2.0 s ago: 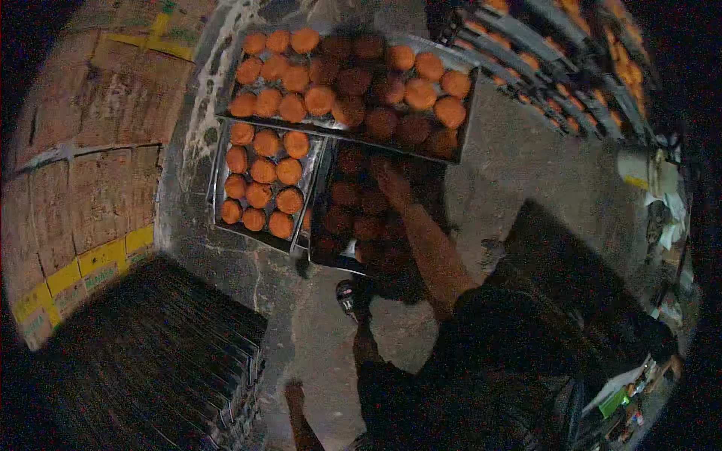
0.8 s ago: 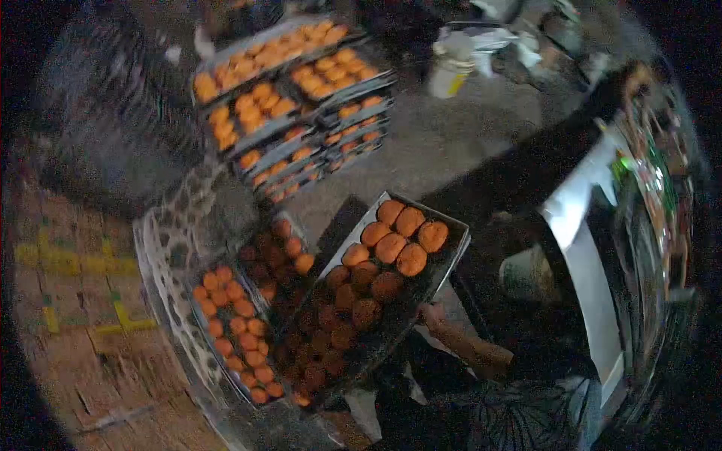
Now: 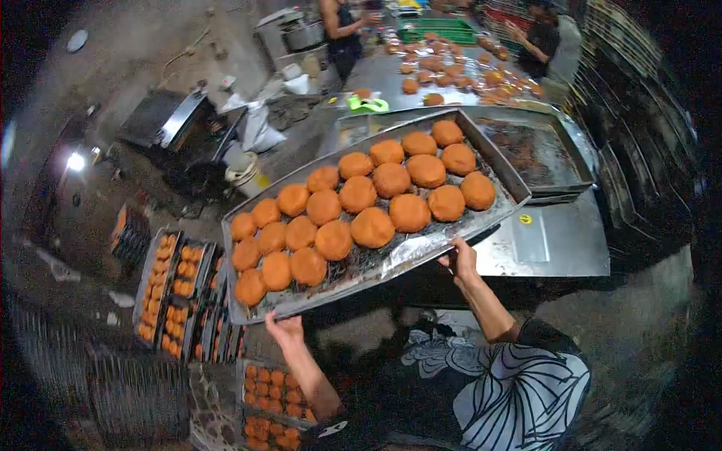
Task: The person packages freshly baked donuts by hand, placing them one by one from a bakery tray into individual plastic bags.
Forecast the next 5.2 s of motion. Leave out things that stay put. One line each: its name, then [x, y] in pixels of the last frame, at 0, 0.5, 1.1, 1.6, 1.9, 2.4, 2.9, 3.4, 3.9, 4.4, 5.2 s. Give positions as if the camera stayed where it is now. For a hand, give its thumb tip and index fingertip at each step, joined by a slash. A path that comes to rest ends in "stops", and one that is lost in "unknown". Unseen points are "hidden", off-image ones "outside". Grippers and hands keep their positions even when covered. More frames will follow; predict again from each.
metal baking tray of donuts: [367, 214] [434, 173] stops
round golden donut: [372, 228] [447, 163] [456, 163] [456, 163] [456, 163] [456, 163] [453, 162] [421, 183] [509, 177] hidden hidden
round golden donut: [272, 238] [354, 143] stops
round golden donut: [334, 240] [411, 161] stops
round golden donut: [308, 266] [380, 171] [388, 176] stops
round golden donut: [300, 233] [383, 146] stops
round golden donut: [410, 213] [480, 165] stops
round golden donut: [447, 203] [507, 170] [515, 174] stops
round golden donut: [478, 191] [533, 175] [542, 181] stops
round golden donut: [458, 159] [528, 151] [537, 156] stops
round golden donut: [426, 170] [501, 147] [510, 150] stops
round golden donut: [246, 254] [324, 145] stops
round golden donut: [243, 225] [329, 126] stops
clear plastic bag with yellow label: hidden hidden hidden [513, 269] [505, 277] [525, 252] [417, 177] [399, 153] [520, 165] hidden hidden
clear plastic bag with yellow label: hidden hidden hidden hidden hidden hidden hidden hidden [522, 237] [521, 242] [300, 193]
left hand: [270, 311]/[277, 302] [336, 190]/[335, 199] [502, 271]/[503, 265] [522, 267]/[525, 267] [507, 271]/[511, 267] [536, 268]/[534, 267] [412, 176]/[416, 171] [401, 165]/[404, 153] [512, 249]/[515, 246] [526, 259]/[525, 261] [307, 191]/[311, 186]
right hand: [453, 239]/[448, 244] [505, 193]/[500, 206] [532, 198]/[540, 201] [532, 283]/[529, 280] [518, 290]/[517, 283] [538, 271]/[537, 273] [454, 175]/[463, 155] [429, 189]/[438, 148] [518, 153]/[522, 142] [527, 269]/[525, 270] [348, 147]/[346, 139]

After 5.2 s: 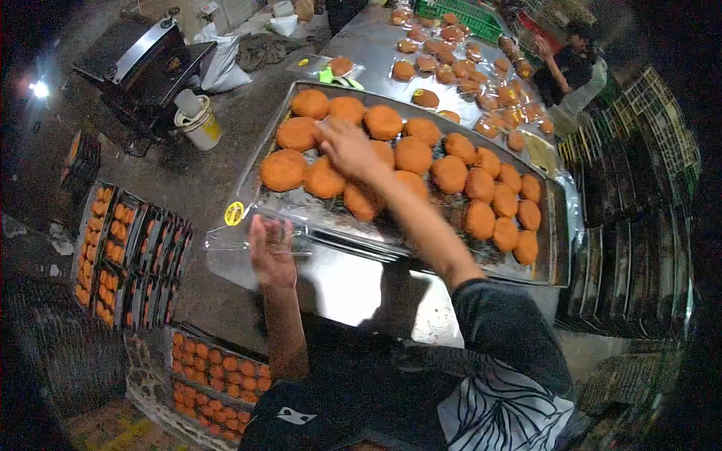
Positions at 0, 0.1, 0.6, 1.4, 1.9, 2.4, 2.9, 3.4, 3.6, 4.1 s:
round golden donut: [336, 140] [341, 142] [340, 205] [551, 127] hidden hidden hidden hidden hidden hidden
round golden donut: [410, 188] [410, 188] [410, 188] [410, 188] [410, 188] [451, 236] [434, 263] [518, 214] hidden hidden
clear plastic bag with yellow label: [254, 230] [230, 228] [300, 190] [580, 153] hidden hidden hidden hidden hidden hidden
clear plastic bag with yellow label: hidden hidden hidden hidden [486, 333] [409, 259] [464, 249] [549, 244] hidden hidden
left hand: [264, 228]/[270, 220] [233, 228]/[238, 215] [311, 222]/[298, 189] [472, 329]/[470, 327] [489, 346]/[486, 344] [400, 248]/[407, 244] [457, 272]/[455, 235] [480, 340]/[482, 327] [468, 329]/[466, 327] [488, 341]/[486, 337]
right hand: [329, 160]/[328, 145] [338, 154]/[335, 136] [351, 243]/[379, 195] [520, 274]/[529, 256] [494, 346]/[493, 346] [457, 258]/[472, 246] [465, 305]/[519, 271] [559, 248]/[560, 244] [498, 329]/[500, 316] [496, 342]/[493, 347]

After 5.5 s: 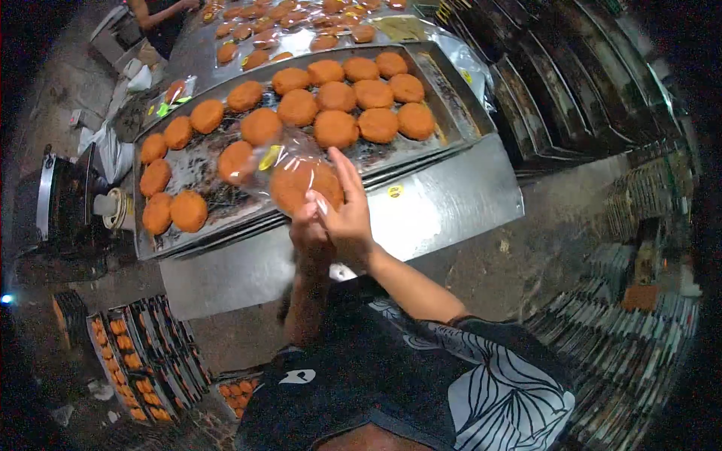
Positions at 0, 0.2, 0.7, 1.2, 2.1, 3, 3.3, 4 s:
round golden donut: [305, 187] [325, 200] hidden hidden hidden hidden hidden hidden
round golden donut: [237, 162] [237, 162] [237, 162] [237, 162] [251, 217] [350, 19] hidden hidden
clear plastic bag with yellow label: [289, 169] [334, 195] hidden hidden hidden hidden hidden hidden
clear plastic bag with yellow label: hidden hidden [404, 217] [401, 199] [203, 206] [357, 18] hidden hidden
clear plastic bag with yellow label: hidden hidden hidden hidden hidden hidden [426, 224] [234, 199]
left hand: [306, 203]/[308, 177] [375, 219]/[381, 214] [408, 235]/[408, 233] [425, 229]/[422, 224] [204, 226]/[201, 200] [427, 234]/[429, 233] [442, 243]/[441, 243] [216, 205]/[221, 193]
right hand: [314, 196]/[337, 149] [360, 185]/[358, 160] [422, 254]/[419, 248] [432, 202]/[411, 199] [231, 242]/[239, 177] [441, 250]/[438, 245] [446, 245]/[451, 250] [312, 143]/[335, 117]

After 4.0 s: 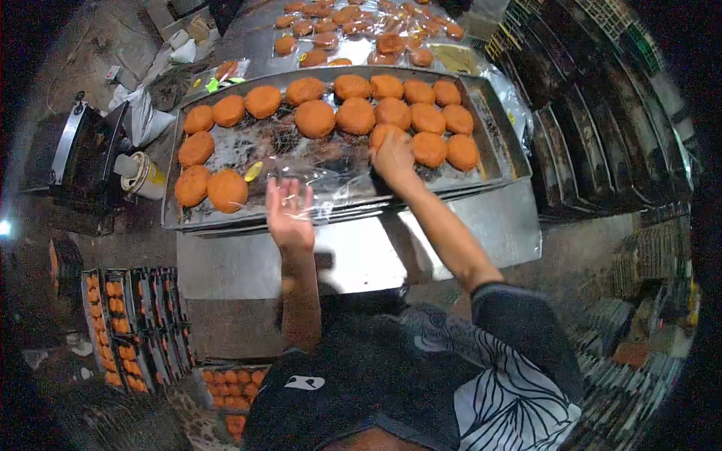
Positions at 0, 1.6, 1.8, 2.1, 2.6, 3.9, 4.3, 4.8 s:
round golden donut: [428, 149] [428, 149] [428, 149] [434, 148] [259, 190] stops
round golden donut: [461, 152] [461, 152] [461, 152] [470, 152] [303, 184] stops
round golden donut: [457, 120] [457, 120] [457, 120] [457, 120] [443, 120] [409, 180] [418, 14] hidden
clear plastic bag with yellow label: hidden [459, 256] [467, 217] [383, 172] [309, 200] [423, 181] [427, 15] hidden
left hand: [270, 191]/[274, 180] [468, 268]/[462, 269] [480, 252]/[478, 244] [376, 184]/[376, 175] [309, 204]/[305, 190] [426, 226]/[432, 217] [434, 259]/[431, 257] [460, 262]/[459, 259]
right hand: [370, 153]/[396, 133] [466, 275]/[466, 264] [491, 229]/[480, 219] [448, 170]/[449, 172] [433, 113]/[444, 113] [441, 201]/[459, 179] [448, 245]/[448, 231] [457, 260]/[455, 255]

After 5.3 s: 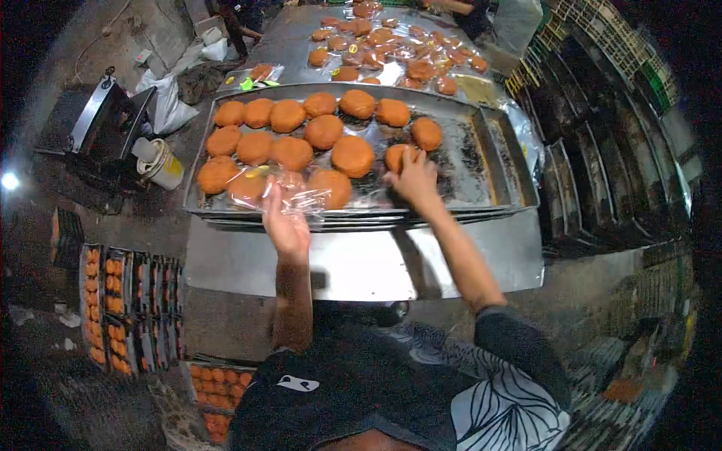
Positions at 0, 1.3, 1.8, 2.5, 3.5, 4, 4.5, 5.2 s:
round golden donut: [223, 141] [223, 141] [223, 141] [240, 147] hidden hidden hidden hidden
clear plastic bag with yellow label: hidden [450, 250] [434, 252] [163, 242] hidden hidden hidden hidden
clear plastic bag with yellow label: hidden hidden hidden hidden hidden hidden [451, 258] [443, 273]
left hand: [276, 190]/[280, 179] [435, 272]/[436, 270] [464, 262]/[463, 260] [167, 243]/[167, 230] [313, 219]/[344, 228] [444, 285]/[445, 275] [460, 283]/[457, 279] [441, 279]/[442, 274]
right hand: [394, 174]/[412, 151] [455, 255]/[451, 247] [462, 256]/[457, 251] [238, 156]/[232, 138] [320, 101]/[322, 84] [475, 290]/[482, 280] [463, 286]/[460, 286] [452, 287]/[445, 287]

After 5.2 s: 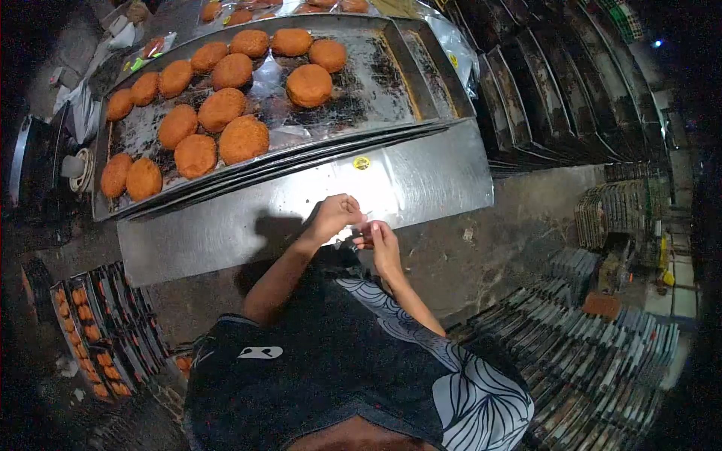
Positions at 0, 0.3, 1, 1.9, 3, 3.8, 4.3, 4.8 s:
round golden donut: [244, 140] [244, 140] [245, 135] [285, 138] hidden hidden hidden hidden
round golden donut: [120, 105] [120, 105] [120, 105] [120, 105] [120, 105] [120, 105] [114, 176] [156, 149]
clear plastic bag with yellow label: [363, 209] [339, 211] [119, 201] [220, 123] hidden hidden hidden hidden
clear plastic bag with yellow label: hidden hidden hidden hidden [375, 192] [105, 222] [77, 253] [136, 144]
left hand: [361, 217]/[362, 211] [365, 216]/[364, 210] [112, 217]/[118, 192] [237, 152]/[254, 122] [374, 231]/[374, 229] [111, 228]/[111, 212] [74, 261]/[77, 245] [151, 168]/[166, 151]
right hand: [376, 223]/[370, 223] [367, 211]/[355, 210] [238, 141]/[253, 116] [287, 154]/[317, 120] [391, 235]/[391, 235] [114, 166]/[118, 157] [112, 178]/[91, 152] [158, 154]/[162, 119]

